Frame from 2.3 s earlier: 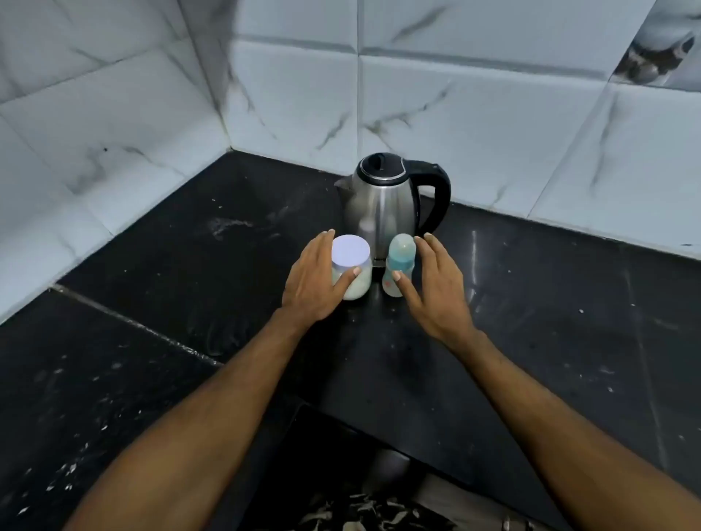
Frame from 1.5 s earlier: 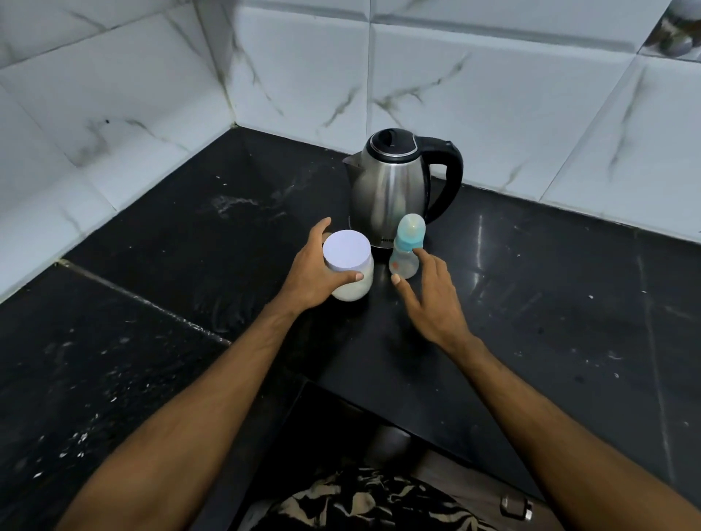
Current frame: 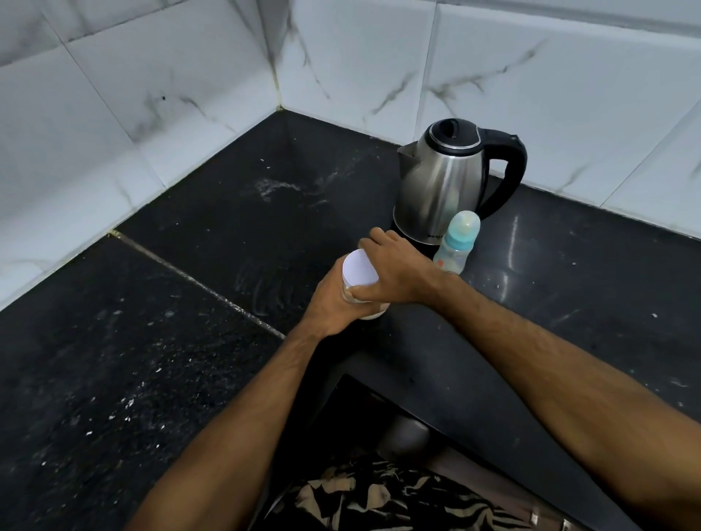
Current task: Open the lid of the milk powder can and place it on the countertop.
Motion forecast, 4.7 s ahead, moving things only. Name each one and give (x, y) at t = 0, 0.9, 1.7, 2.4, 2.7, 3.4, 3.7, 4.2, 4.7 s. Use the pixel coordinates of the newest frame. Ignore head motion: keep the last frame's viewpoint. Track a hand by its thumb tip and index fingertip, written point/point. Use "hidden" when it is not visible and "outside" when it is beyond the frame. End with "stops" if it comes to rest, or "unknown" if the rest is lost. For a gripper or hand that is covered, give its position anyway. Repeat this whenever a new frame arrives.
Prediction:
clear milk powder jar: (368, 302) (372, 299) (368, 303) (368, 301) (368, 300) (366, 287) stops
lavender jar lid: (363, 269) (365, 268) (364, 270) (363, 269) (364, 267) (397, 267) (418, 335) (418, 355) (419, 357)
left hand: (387, 308)/(361, 255) (385, 311)/(363, 259) (383, 311)/(361, 259) (385, 312)/(363, 261) (388, 313)/(358, 261) (384, 312)/(367, 258) (381, 313)/(363, 261) (385, 313)/(364, 261) (392, 288)/(359, 230)
right hand: (346, 291)/(359, 250) (350, 288)/(358, 236) (356, 298)/(344, 241) (349, 291)/(356, 246) (347, 290)/(357, 240) (385, 294)/(388, 238) (408, 362)/(427, 316) (411, 386)/(422, 330) (430, 338)/(449, 295)

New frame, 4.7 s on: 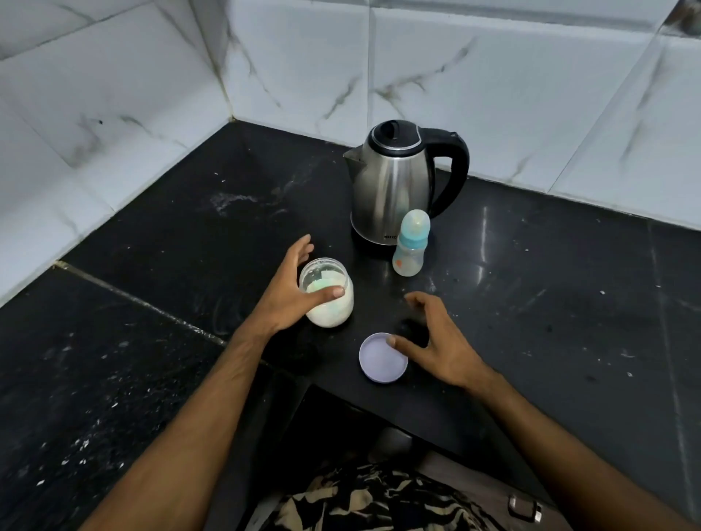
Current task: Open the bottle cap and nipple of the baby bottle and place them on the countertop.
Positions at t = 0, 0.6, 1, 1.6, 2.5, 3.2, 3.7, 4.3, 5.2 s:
clear baby bottle: (409, 259) (412, 259) (421, 286) (423, 295) stops
clear dome bottle cap: (415, 223) (415, 224) (432, 253) (433, 265) (519, 231) (524, 293) (537, 291) (543, 288) (543, 288)
bottle nipple with turquoise ring: (413, 239) (414, 239) (428, 268) (428, 278) (427, 277) (426, 276) (426, 276) (432, 273) (432, 271)
left hand: (345, 295)/(312, 238) (410, 261)/(390, 210) (431, 294)/(405, 245) (440, 303)/(427, 276) (436, 309)/(425, 269) (437, 308)/(421, 271) (436, 308)/(421, 270) (424, 298)/(421, 273) (438, 302)/(430, 272)
right hand: (390, 339)/(407, 294) (403, 244)/(413, 209) (418, 273)/(427, 234) (416, 285)/(425, 248) (499, 240)/(527, 213) (506, 302)/(526, 282) (515, 297)/(558, 271) (409, 280)/(429, 260) (419, 287)/(438, 241)

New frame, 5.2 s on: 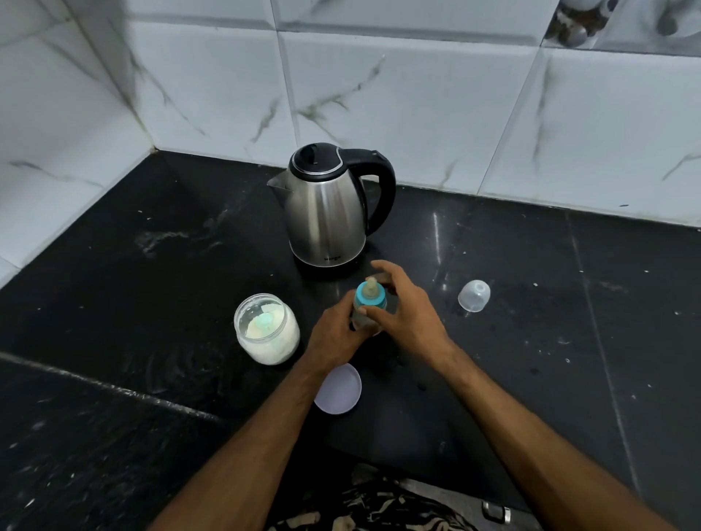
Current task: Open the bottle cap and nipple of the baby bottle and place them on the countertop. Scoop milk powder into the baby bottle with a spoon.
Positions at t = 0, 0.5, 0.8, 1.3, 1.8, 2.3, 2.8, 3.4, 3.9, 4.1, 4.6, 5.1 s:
bottle nipple with turquoise ring: (370, 292) (370, 292) (370, 292) (370, 295) (374, 283) (441, 302) (466, 324) stops
left hand: (383, 321)/(372, 291) (379, 321)/(371, 291) (380, 323)/(371, 291) (375, 321)/(370, 294) (382, 321)/(372, 290) (383, 326)/(373, 296) (382, 327)/(371, 294) (382, 327)/(369, 293) (380, 332)/(364, 295) (356, 342)/(328, 300) (293, 361)/(287, 359) (288, 356)/(243, 304)
right hand: (360, 310)/(373, 261) (360, 310)/(372, 260) (355, 303)/(374, 256) (356, 318)/(362, 260) (361, 298)/(373, 253) (429, 312)/(429, 285) (458, 342)/(464, 321) (463, 342)/(464, 304) (445, 324)/(459, 298) (412, 328)/(420, 309) (337, 348)/(340, 334) (286, 322)/(283, 310)

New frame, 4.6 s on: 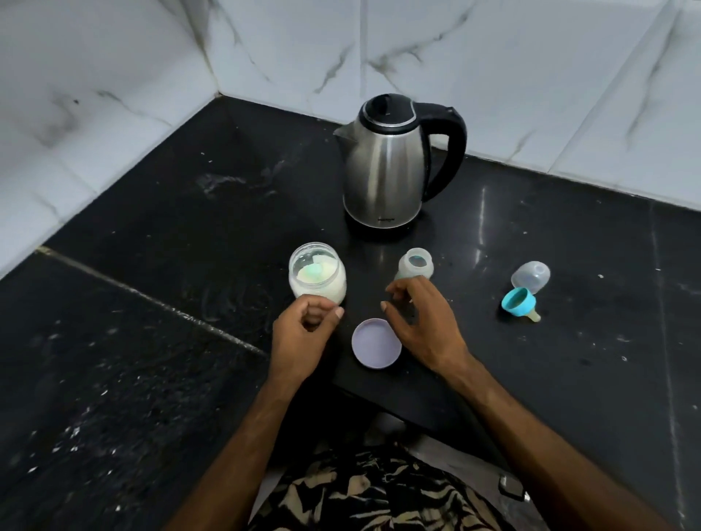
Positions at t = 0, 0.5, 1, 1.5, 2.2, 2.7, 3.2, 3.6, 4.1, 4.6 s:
clear milk powder jar: (318, 275) (317, 277) (311, 286) (311, 286) (310, 286) (310, 288) (314, 286) (314, 285) (310, 286) (318, 283)
left hand: (339, 312)/(334, 308) (335, 306)/(298, 251) (338, 310)/(304, 257) stops
right hand: (384, 305)/(389, 292) (341, 271)/(339, 260) (321, 292)/(328, 297) (318, 286)/(327, 295) (318, 273)/(318, 262) (307, 277)/(311, 265) (318, 269)/(314, 262) (319, 266)/(314, 259) (314, 282)/(306, 269) (327, 274)/(319, 269)

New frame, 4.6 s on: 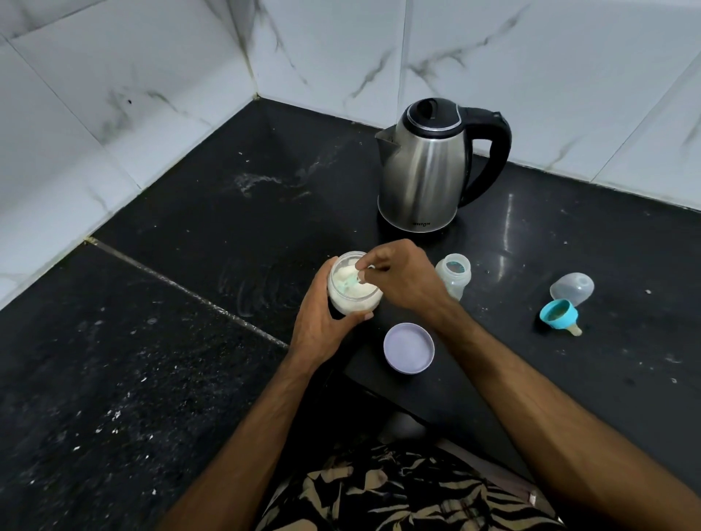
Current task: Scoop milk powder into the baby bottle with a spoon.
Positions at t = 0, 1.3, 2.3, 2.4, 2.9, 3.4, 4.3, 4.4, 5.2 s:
mint green measuring scoop: (350, 281) (348, 281) (357, 271) (357, 271) (351, 279) (364, 256) (467, 239) (472, 244) (477, 258)
left hand: (371, 314)/(339, 260) (367, 314)/(337, 263) (371, 311)/(340, 258) (371, 311)/(338, 257) (370, 311)/(339, 257) (372, 307)/(342, 253) (454, 284)/(421, 230) (463, 290)/(430, 236) (462, 293)/(443, 258)
right hand: (364, 276)/(357, 271) (353, 278)/(345, 269) (375, 261)/(371, 259) (375, 260)/(370, 258) (371, 268)/(370, 265) (391, 243)/(395, 239) (503, 231)/(507, 229) (508, 237)/(512, 235) (503, 247)/(510, 245)

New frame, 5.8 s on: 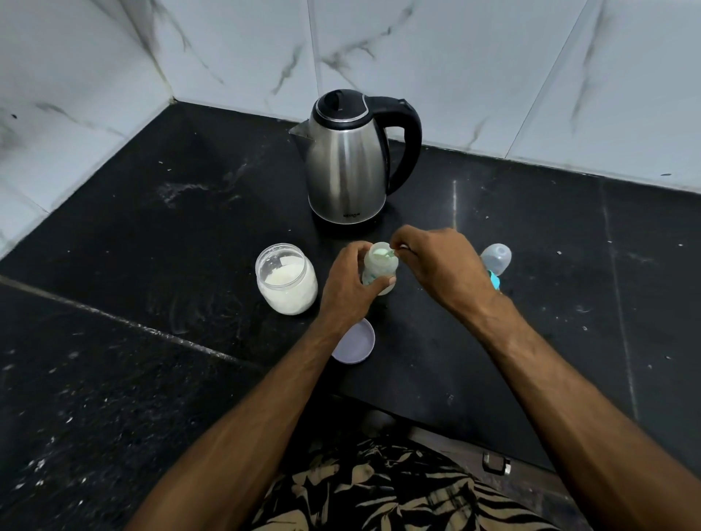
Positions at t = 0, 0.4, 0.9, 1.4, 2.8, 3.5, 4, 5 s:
mint green measuring scoop: (384, 252) (386, 253) (383, 256) (384, 254) (382, 255) (384, 254) (384, 251) (391, 237)
left hand: (395, 278)/(372, 250) (395, 278)/(373, 250) (395, 277)/(374, 249) (395, 276)/(375, 248) (394, 276)/(377, 249) (393, 278)/(376, 252) (394, 277)/(376, 251) (365, 306)/(349, 278)
right hand: (400, 253)/(395, 237) (395, 252)/(397, 244) (394, 261)/(388, 251) (393, 257)/(385, 250) (394, 259)/(386, 249) (393, 254)/(386, 246) (398, 248)/(392, 237) (423, 229)/(423, 223)

